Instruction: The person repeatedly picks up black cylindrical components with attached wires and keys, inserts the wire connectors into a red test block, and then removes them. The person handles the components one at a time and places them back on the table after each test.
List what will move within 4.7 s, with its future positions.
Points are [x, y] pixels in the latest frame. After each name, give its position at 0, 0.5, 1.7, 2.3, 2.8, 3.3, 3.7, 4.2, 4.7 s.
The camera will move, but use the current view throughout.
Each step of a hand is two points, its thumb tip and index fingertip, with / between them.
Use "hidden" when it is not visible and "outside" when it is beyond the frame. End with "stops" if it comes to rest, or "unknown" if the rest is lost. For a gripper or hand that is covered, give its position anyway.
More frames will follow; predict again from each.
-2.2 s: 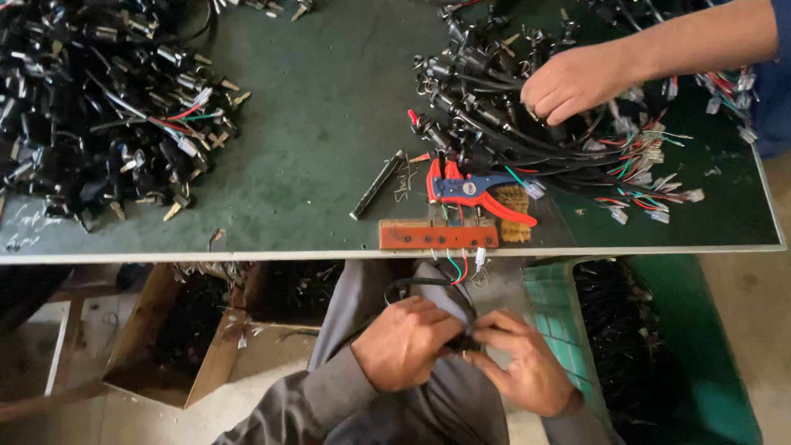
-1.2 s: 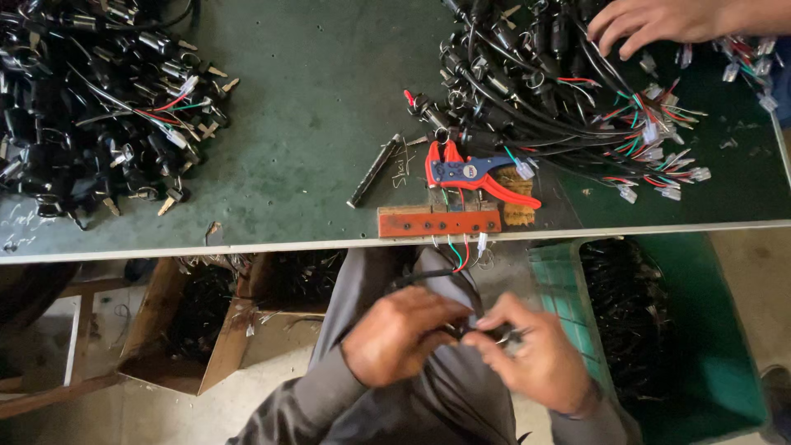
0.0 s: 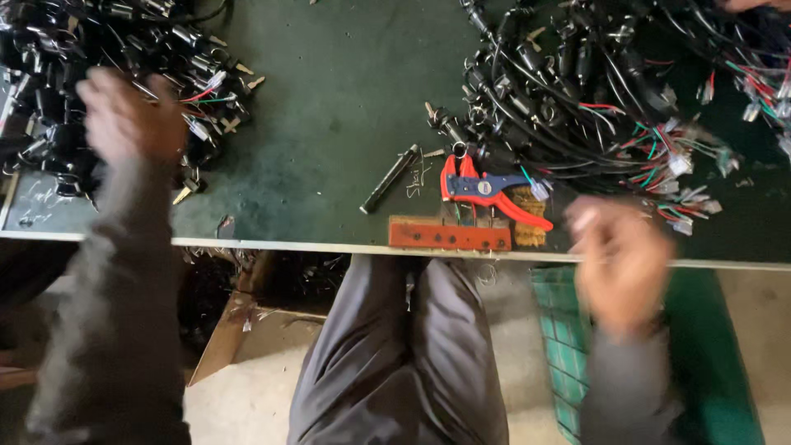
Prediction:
black wired ignition switch: hidden [62, 106] [435, 366] [381, 296] [404, 311] [414, 315] [420, 320] [412, 317] [401, 281]
left hand: [151, 85]/[120, 84] [71, 68]/[102, 86] [405, 328]/[404, 322] [405, 309]/[402, 287] [451, 324]/[438, 319] [449, 322]/[454, 313] [455, 329]/[458, 319] [452, 326]/[446, 321] [433, 281]/[431, 276]
right hand: [589, 221]/[580, 224] [496, 332]/[489, 318] [573, 321]/[548, 332] [504, 323]/[495, 342] [484, 339]/[474, 320] [486, 328]/[476, 325] [475, 343]/[464, 328] [454, 336]/[450, 331] [458, 273]/[462, 278]

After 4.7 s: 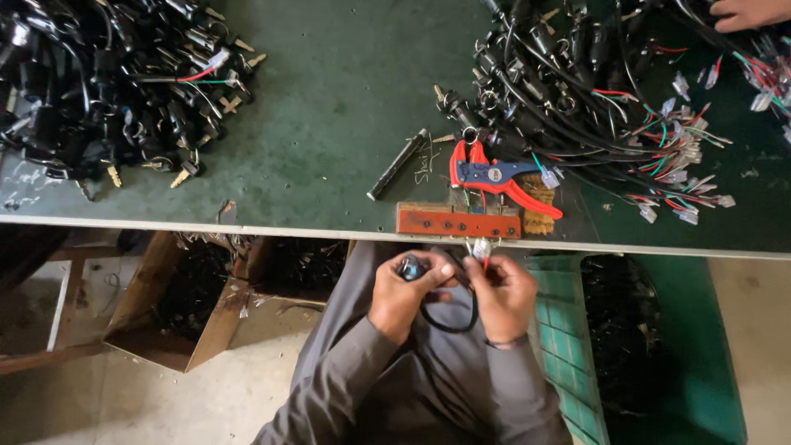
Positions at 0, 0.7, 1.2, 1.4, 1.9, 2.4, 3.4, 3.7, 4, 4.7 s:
black wired ignition switch: [412, 268] [421, 252] [426, 263] [427, 256] [429, 257] [426, 260] [427, 255] [427, 255] [428, 256] [467, 325]
left hand: [447, 269]/[444, 263] [451, 247]/[451, 247] [454, 249]/[458, 255] [459, 252]/[462, 261] [461, 254]/[465, 261] [458, 251]/[461, 259] [460, 246]/[457, 257] [459, 246]/[456, 258] [460, 245]/[456, 256] [463, 345]/[481, 314]
right hand: [471, 261]/[474, 265] [466, 247]/[467, 248] [483, 248]/[487, 243] [490, 257]/[494, 258] [484, 257]/[489, 263] [491, 240]/[495, 238] [473, 261]/[468, 259] [472, 257]/[466, 253] [466, 259]/[458, 263] [505, 307]/[491, 300]

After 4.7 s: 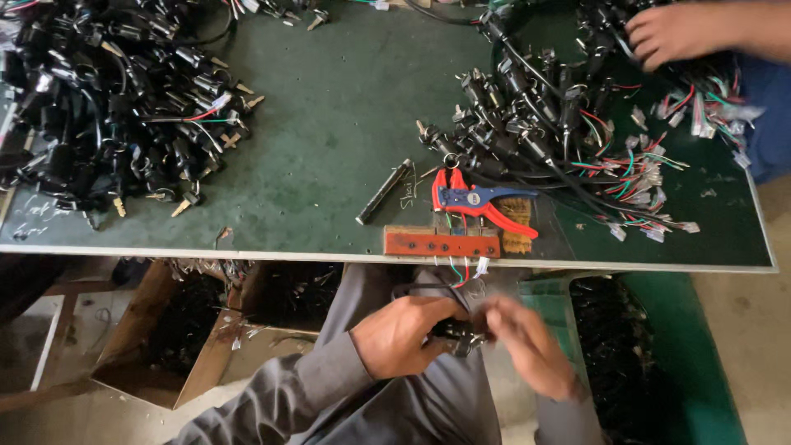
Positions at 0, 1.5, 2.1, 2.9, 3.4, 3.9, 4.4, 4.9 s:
black wired ignition switch: [451, 331] [460, 322] [483, 325] [499, 341] stops
keys on a ring: [476, 340] [511, 337] [531, 334] [552, 347] stops
left hand: [448, 350]/[463, 320] [456, 337]/[469, 306] [450, 314]/[454, 289] [457, 261]/[453, 284] [453, 263]/[462, 280] [457, 264]/[460, 286] [454, 260]/[455, 284] [461, 263]/[458, 284]
right hand: [487, 317]/[475, 313] [506, 333]/[510, 325] [514, 328]/[515, 321] [534, 339]/[537, 334] stops

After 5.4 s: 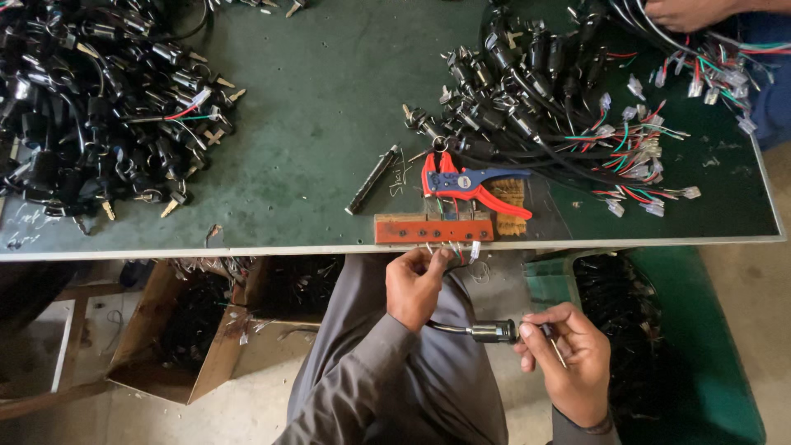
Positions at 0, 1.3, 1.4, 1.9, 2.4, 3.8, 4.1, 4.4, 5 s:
black wired ignition switch: [492, 331] hidden hidden [524, 72] stops
black wired ignition switch: hidden hidden hidden hidden [65, 55] [362, 331] [398, 326] [392, 320] [395, 312]
left hand: [444, 253]/[444, 269] [429, 388]/[408, 297] [439, 399]/[417, 309] [151, 64]/[100, 41] [91, 43]/[64, 47] [389, 361]/[385, 322] [437, 323]/[433, 316] [428, 319]/[426, 311] [427, 311]/[425, 304]
right hand: [527, 327]/[528, 322] [538, 243]/[541, 234] [559, 209]/[563, 201] [524, 233]/[525, 223] [473, 326]/[467, 312] [496, 320]/[474, 321] [453, 332]/[442, 329] [452, 333]/[446, 320] [444, 322]/[440, 314]

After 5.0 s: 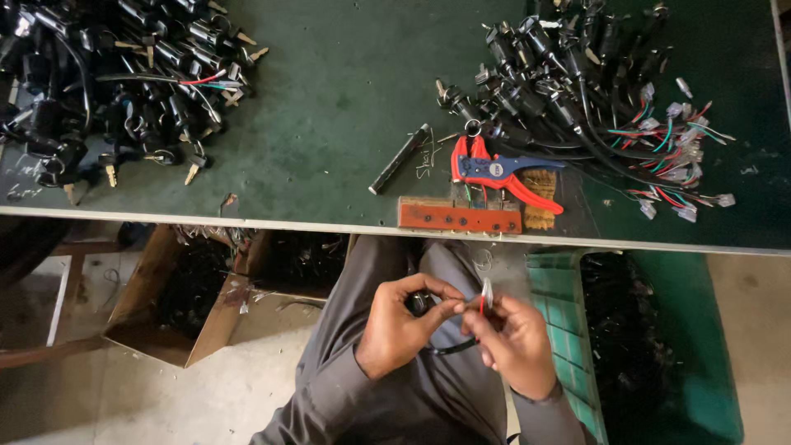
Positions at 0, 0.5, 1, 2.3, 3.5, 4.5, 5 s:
black wired ignition switch: [420, 303] [428, 294] [420, 258] [421, 255] [434, 258] [433, 257] [442, 259]
left hand: [456, 305]/[455, 298] [465, 291]/[466, 289] [447, 247]/[449, 246] [445, 235]/[455, 248] [460, 243]/[462, 260] [461, 242]/[464, 256] [469, 267]/[460, 246]
right hand: [471, 317]/[465, 307] [464, 297]/[462, 296] [465, 247]/[473, 254] [482, 237]/[489, 228] [478, 242]/[482, 243] [479, 259]/[468, 270] [469, 253]/[462, 253]

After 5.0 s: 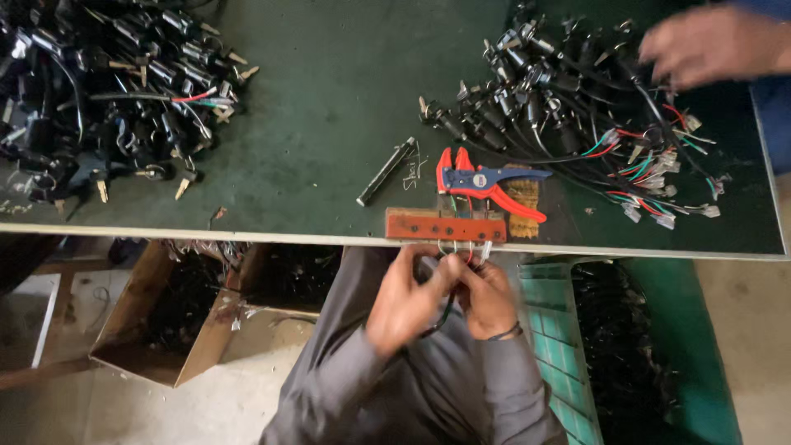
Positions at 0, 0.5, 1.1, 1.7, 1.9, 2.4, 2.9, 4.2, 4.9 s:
black wired ignition switch: [429, 267] [453, 341] [452, 339] [454, 329] [456, 324] [460, 328] [472, 325] hidden hidden
keys on a ring: hidden [479, 347] [475, 360] [614, 330] [523, 336] [494, 340] [491, 329] hidden hidden
left hand: [453, 273]/[444, 253] [464, 373]/[469, 332] [455, 362]/[470, 337] [470, 357]/[480, 329] [462, 340]/[477, 316] [458, 338]/[482, 320] [482, 347]/[490, 310] [336, 255]/[351, 245] [240, 159]/[232, 145]
right hand: [456, 261]/[450, 262] [489, 333]/[477, 336] [480, 373]/[485, 347] [635, 328]/[616, 318] [537, 337]/[528, 331] [498, 343]/[499, 334] [499, 321]/[491, 339] [663, 201]/[656, 189] [479, 314]/[472, 301]

